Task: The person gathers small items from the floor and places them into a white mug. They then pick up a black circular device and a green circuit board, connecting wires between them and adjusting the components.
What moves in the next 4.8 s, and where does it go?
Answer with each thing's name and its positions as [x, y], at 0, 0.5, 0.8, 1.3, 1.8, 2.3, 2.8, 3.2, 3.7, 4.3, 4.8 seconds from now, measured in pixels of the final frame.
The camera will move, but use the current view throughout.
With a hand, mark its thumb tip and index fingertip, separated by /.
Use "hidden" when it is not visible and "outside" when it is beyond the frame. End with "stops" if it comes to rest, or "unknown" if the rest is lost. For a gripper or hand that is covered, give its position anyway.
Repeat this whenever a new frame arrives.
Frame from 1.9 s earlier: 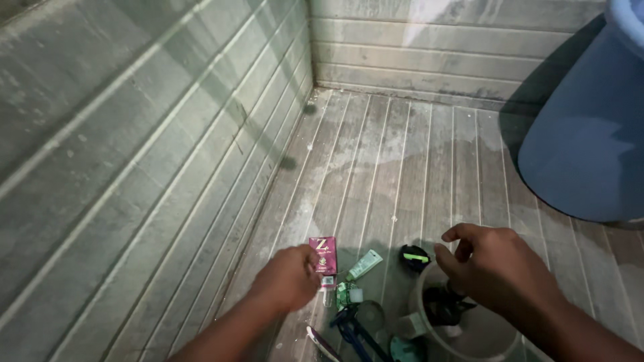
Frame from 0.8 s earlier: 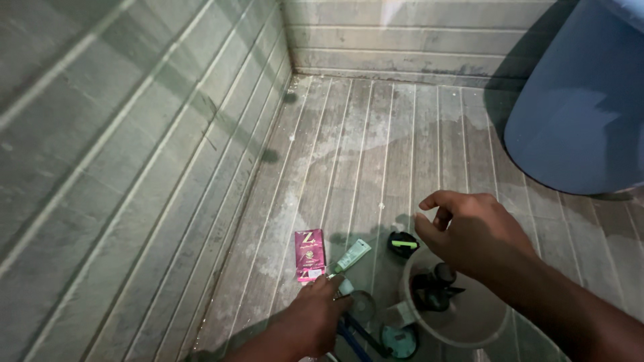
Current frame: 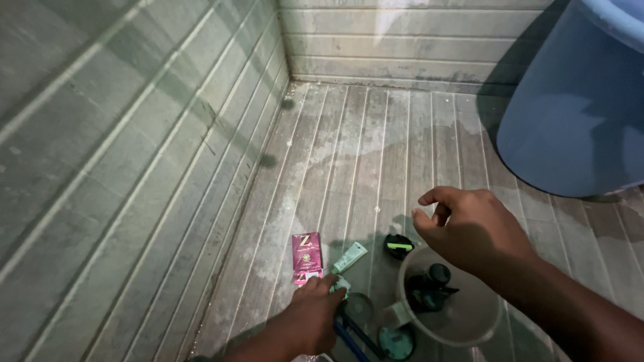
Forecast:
small white cap: [343, 286] [353, 268] [360, 255] [376, 226] [409, 222] [452, 245] [445, 266] [443, 264] [442, 266] [439, 251] [423, 264]
left hand: [325, 331]/[344, 290] [329, 333]/[345, 304] [338, 312]/[351, 272] [362, 271]/[372, 226] [345, 263]/[341, 236] [340, 265]/[335, 242] [345, 261]/[335, 243] [347, 263]/[334, 245] stops
right hand: [415, 218]/[426, 206] [415, 222]/[427, 208] [402, 234]/[410, 214] [382, 256]/[366, 212] [399, 240]/[401, 214] [448, 254]/[457, 241] [442, 274]/[446, 261] [439, 273]/[443, 259] [444, 281]/[440, 258] [434, 263]/[454, 252] [425, 280]/[431, 255]

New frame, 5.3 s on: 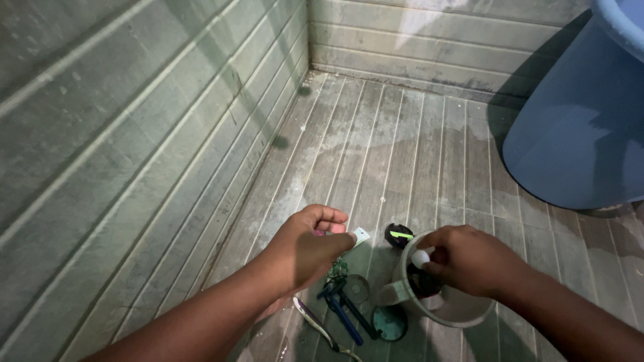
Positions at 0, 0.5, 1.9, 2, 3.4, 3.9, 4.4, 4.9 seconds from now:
small white cap: [421, 258] [452, 249] [436, 250] [432, 250] hidden hidden hidden [468, 248]
dark bottle with teal label: [426, 285] [426, 285] [426, 285] [426, 285] [427, 269] [437, 275] [437, 268] [437, 268]
dark bottle with black cap: [435, 264] [435, 264] [435, 264] [435, 264] hidden [452, 285] [458, 283] [458, 283]
right hand: [422, 268]/[422, 251] [451, 262]/[454, 246] [432, 263]/[425, 243] [430, 264]/[423, 244] [422, 291]/[439, 255] [462, 293]/[434, 249] [463, 254]/[476, 242] [448, 254]/[460, 260]

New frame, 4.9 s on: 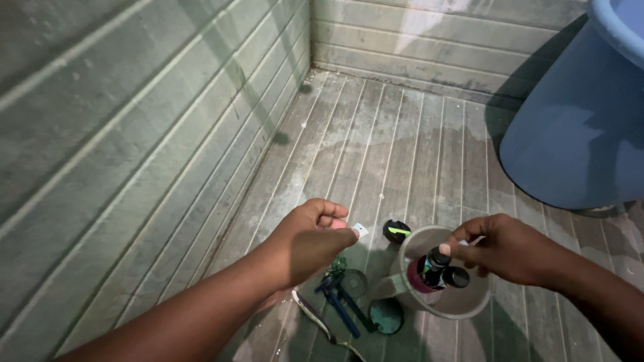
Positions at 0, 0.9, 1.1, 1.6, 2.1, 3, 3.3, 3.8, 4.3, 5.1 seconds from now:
white plastic mug: [445, 274] [445, 274] [445, 274] [445, 274] [442, 273] [447, 280] [447, 280] [444, 281] [446, 281] [441, 291]
right hand: [444, 249]/[456, 256] [428, 297]/[414, 279] [427, 294]/[413, 276] [422, 293]/[426, 287] [413, 297]/[405, 292] [412, 305]/[415, 311] [415, 304]/[420, 311] [434, 300]/[433, 298] [410, 306]/[410, 309] [402, 299]/[407, 306]

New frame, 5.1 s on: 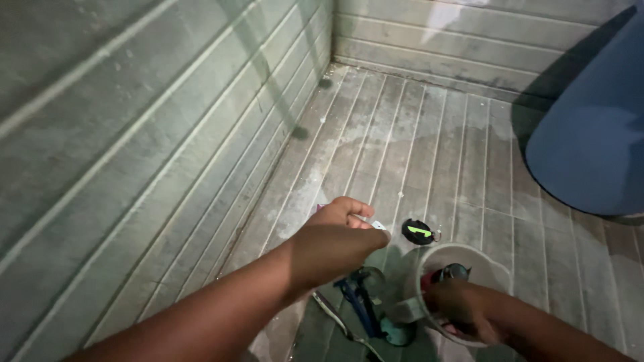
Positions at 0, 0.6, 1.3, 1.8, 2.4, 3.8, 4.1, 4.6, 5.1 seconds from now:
white plastic mug: [462, 294] [468, 301] [470, 302] [472, 304] [477, 309] [476, 316] [476, 316] [476, 316] [475, 301]
dark bottle with black cap: [486, 300] [486, 300] [486, 300] [486, 300] [486, 300] [486, 300] [486, 300] [498, 327] [492, 297]
left hand: [386, 236]/[369, 214] [387, 240]/[369, 218] [389, 240]/[366, 217] [392, 242]/[368, 219] [391, 242]/[368, 217] [388, 244]/[368, 220] [391, 246]/[367, 221] stops
right hand: [420, 300]/[425, 307] [418, 324]/[417, 318] [417, 323]/[427, 328] [422, 324]/[429, 329] [427, 324]/[432, 330] [496, 279]/[505, 268] [496, 286]/[506, 285] [496, 332]/[506, 318] [477, 300]/[478, 275]

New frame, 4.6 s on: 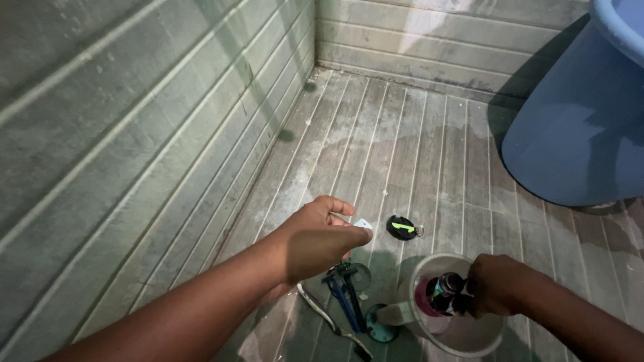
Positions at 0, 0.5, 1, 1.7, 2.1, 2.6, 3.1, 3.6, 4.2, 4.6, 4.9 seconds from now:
small white cap: hidden hidden hidden hidden [479, 255] [453, 291] hidden hidden hidden hidden hidden
white plastic mug: [457, 305] [454, 288] [456, 283] stops
dark bottle with black cap: [463, 303] [462, 279] [463, 277] [458, 272] [468, 276] stops
right hand: [474, 317]/[483, 304] [456, 288]/[457, 265] [464, 287]/[463, 261] [462, 281]/[462, 265] [470, 269]/[465, 255] [459, 303]/[450, 282] [430, 301]/[433, 284] [434, 297]/[442, 295] [435, 298]/[447, 292] [454, 299]/[450, 293] [476, 303]/[436, 291]

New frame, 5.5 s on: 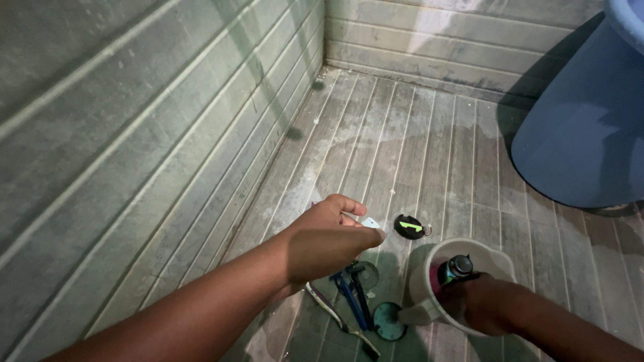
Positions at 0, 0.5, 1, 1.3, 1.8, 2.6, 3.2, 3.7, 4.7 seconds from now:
black round device with green battery: [410, 226] [410, 226] [410, 226] [410, 226] [402, 223] [387, 217] [339, 202] [360, 220] [389, 218]
left hand: [382, 237]/[357, 214] [372, 232]/[351, 212] [358, 240]/[349, 220] [354, 254]/[352, 238] [357, 205]/[339, 202] [356, 208]/[338, 198] [343, 198]/[342, 208] [369, 217]/[367, 207] [396, 248]/[398, 187]
right hand: [466, 312]/[436, 300] [447, 287]/[461, 289] [436, 223]/[431, 211] [429, 229]/[432, 215] [394, 240]/[399, 240] [389, 255]/[398, 249] [361, 284]/[349, 240] [405, 244]/[408, 214] [436, 220]/[439, 219]

